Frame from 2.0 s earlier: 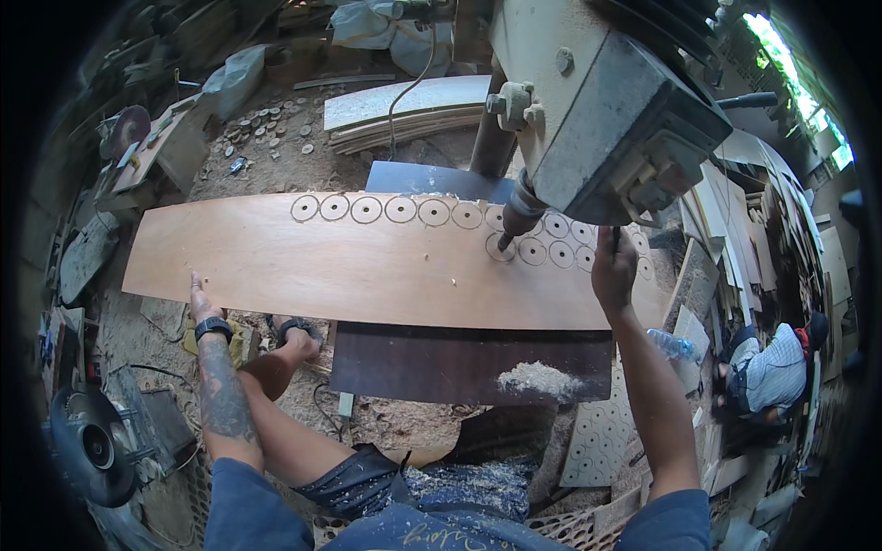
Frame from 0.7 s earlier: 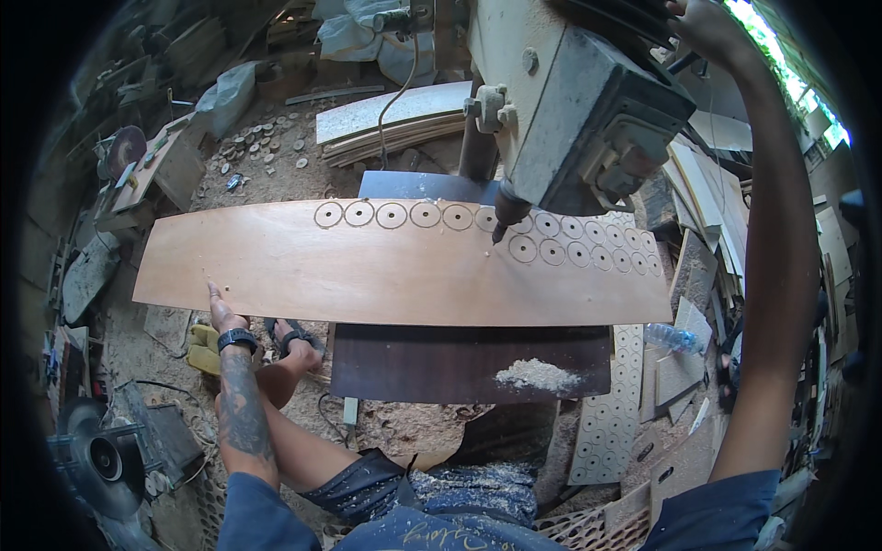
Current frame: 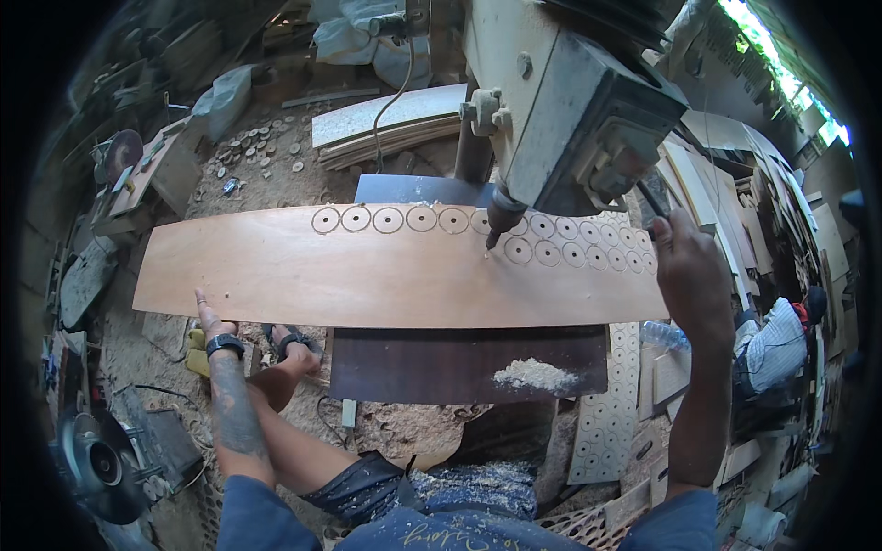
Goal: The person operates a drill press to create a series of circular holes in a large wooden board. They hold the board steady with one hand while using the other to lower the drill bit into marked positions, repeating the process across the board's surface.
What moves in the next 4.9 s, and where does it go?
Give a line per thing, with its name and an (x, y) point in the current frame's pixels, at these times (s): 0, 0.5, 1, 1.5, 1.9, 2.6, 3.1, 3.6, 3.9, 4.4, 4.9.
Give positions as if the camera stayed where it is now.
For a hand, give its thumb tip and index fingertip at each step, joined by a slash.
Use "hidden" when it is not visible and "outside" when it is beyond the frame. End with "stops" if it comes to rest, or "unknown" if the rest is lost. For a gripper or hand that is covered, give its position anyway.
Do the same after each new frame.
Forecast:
drill press feed handle: (653, 204) (639, 212) (612, 228) (598, 227) (681, 152) (683, 57) (687, 67) (651, 200) (646, 208) (624, 226) (602, 229)
right hand: (663, 221)/(671, 241) (627, 219)/(634, 249) (599, 221)/(603, 248) (583, 214)/(584, 232) (672, 144)/(690, 143) (656, 6)/(666, 19) (668, 46)/(688, 65) (659, 214)/(659, 218) (634, 215)/(651, 243) (605, 215)/(612, 249) (590, 214)/(590, 230)

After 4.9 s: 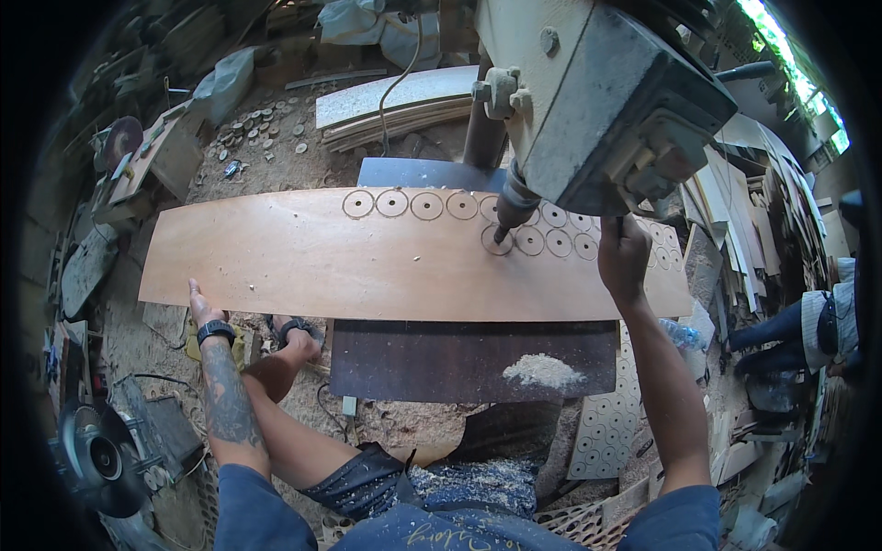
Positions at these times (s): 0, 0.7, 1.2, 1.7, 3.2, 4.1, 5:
drill press feed handle: (619, 225) (705, 50) (707, 55) (711, 76) (617, 223) (712, 46) (718, 55)
right hand: (608, 208)/(606, 225) (708, 23)/(710, 26) (699, 18)/(704, 25) (703, 49)/(731, 80) (602, 204)/(603, 226) outside/(695, 2) (697, 5)/(704, 16)

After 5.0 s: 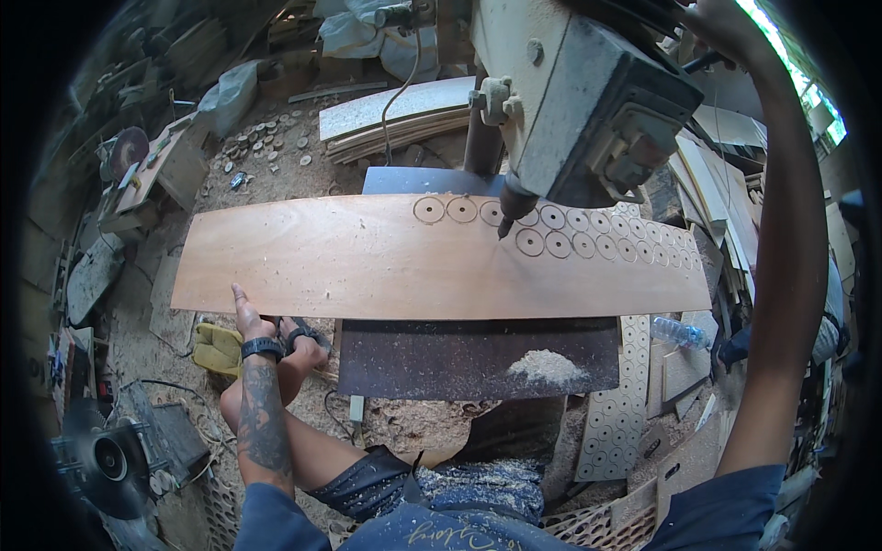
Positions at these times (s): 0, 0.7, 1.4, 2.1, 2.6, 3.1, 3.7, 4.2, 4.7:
drill press feed handle: (699, 52) (669, 190) (640, 216) (611, 222) (697, 133) (703, 54) (708, 106) (654, 194) (631, 224)
right hand: (676, 5)/(683, 16) (672, 202)/(683, 208) (622, 205)/(625, 242) (596, 205)/(597, 222) (682, 146)/(700, 144) (681, 25)/(686, 33) (672, 72)/(694, 83) (659, 206)/(664, 221) (615, 221)/(616, 253)

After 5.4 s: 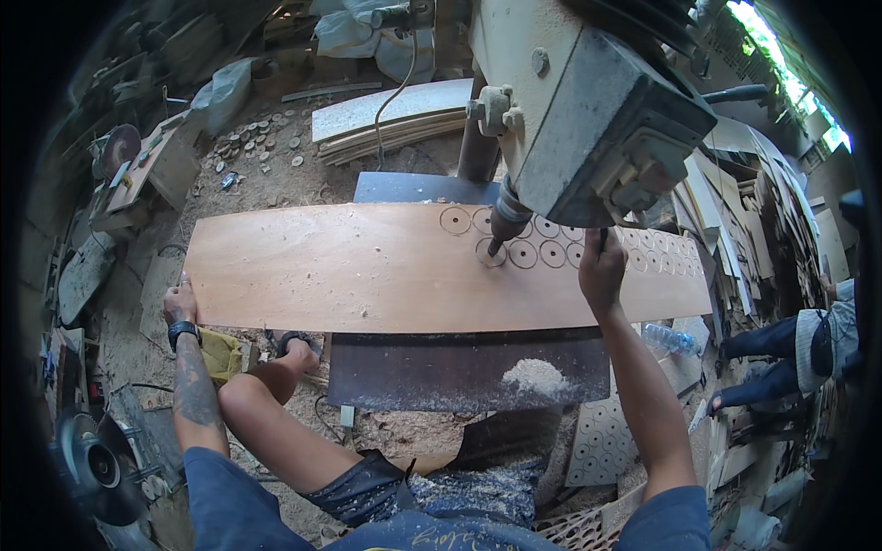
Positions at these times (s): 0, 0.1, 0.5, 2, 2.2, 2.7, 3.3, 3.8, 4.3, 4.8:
drill press feed handle: (602, 238) (614, 241) (697, 49) (710, 145) (691, 195) (660, 235) (627, 237) (608, 238) (664, 203) (691, 61)
left hand: (185, 272)/(183, 293) (186, 271)/(184, 292) (187, 271)/(185, 292) (207, 269)/(202, 293) (205, 267)/(202, 292) (205, 265)/(203, 292) (205, 259)/(198, 279) (204, 259)/(200, 278) (203, 259)/(198, 265) (187, 277)/(185, 280)
right hand: (589, 223)/(588, 238) (601, 233)/(607, 248) (693, 21)/(709, 40) (724, 115)/(741, 156) (711, 198)/(721, 228) (669, 253)/(671, 244) (610, 226)/(611, 254) (597, 221)/(595, 237) (654, 228)/(674, 219) (684, 17)/(692, 13)

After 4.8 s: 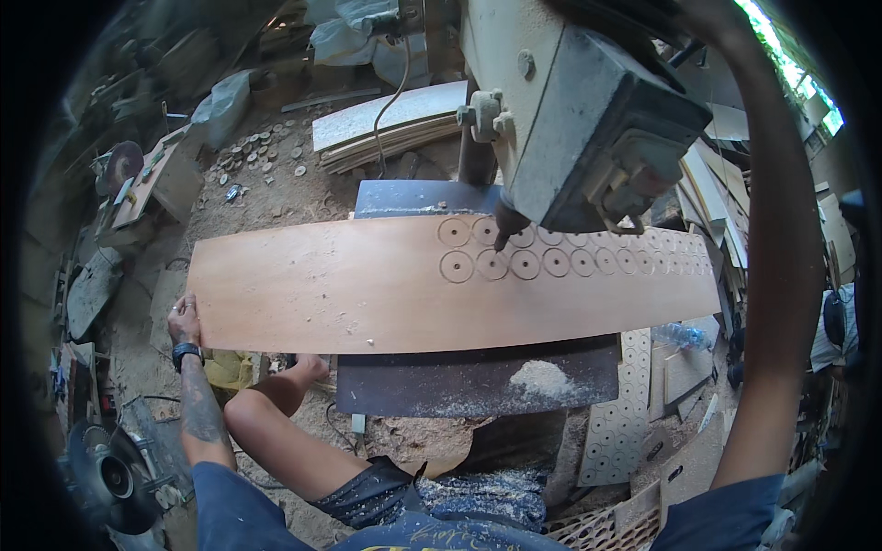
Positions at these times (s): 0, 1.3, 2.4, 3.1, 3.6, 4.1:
long plywood board with circular cuts: (455, 282) (479, 302) stops
drill press feed handle: (685, 50) (694, 61) (703, 74) (656, 211) (638, 227) (615, 230)
left hand: (194, 291)/(192, 294) (222, 295)/(219, 304) (224, 295)/(221, 306) (224, 296)/(227, 309) stops
right hand: (674, 5)/outside (671, 14)/(678, 19) (683, 35)/(704, 60) (656, 226)/(672, 245) (622, 221)/(626, 255) (606, 221)/(604, 245)

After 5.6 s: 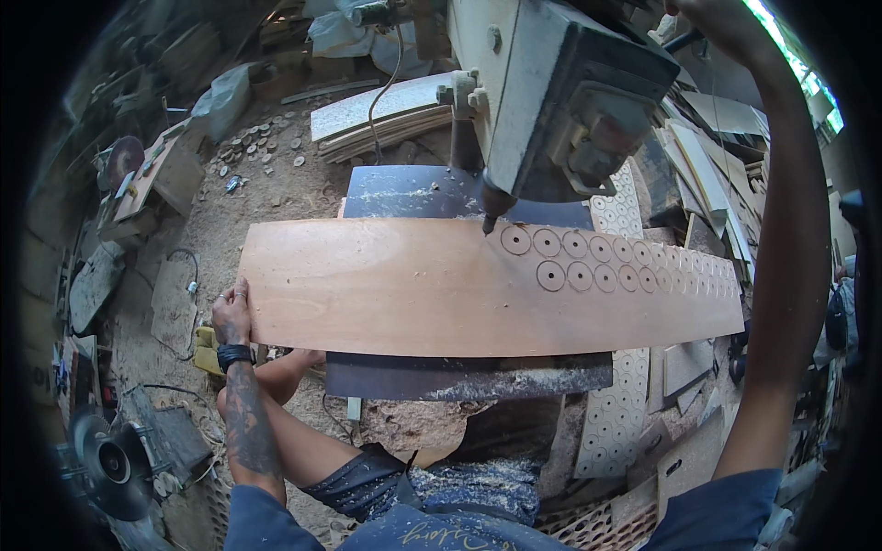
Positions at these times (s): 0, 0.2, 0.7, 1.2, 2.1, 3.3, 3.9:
drill press feed handle: (681, 39) (687, 45) (657, 159) (632, 183) (598, 215) (686, 39) (688, 42)
left hand: (242, 278)/(239, 289) (242, 279)/(239, 290) (243, 279)/(240, 291) (241, 280)/(238, 293) (241, 281)/(238, 294) (264, 280)/(258, 292) (268, 279)/(261, 291)
right hand: outside/(674, 8) outside/(692, 26) (680, 172)/(680, 189) (628, 201)/(633, 234) (585, 202)/(584, 220) outside outside

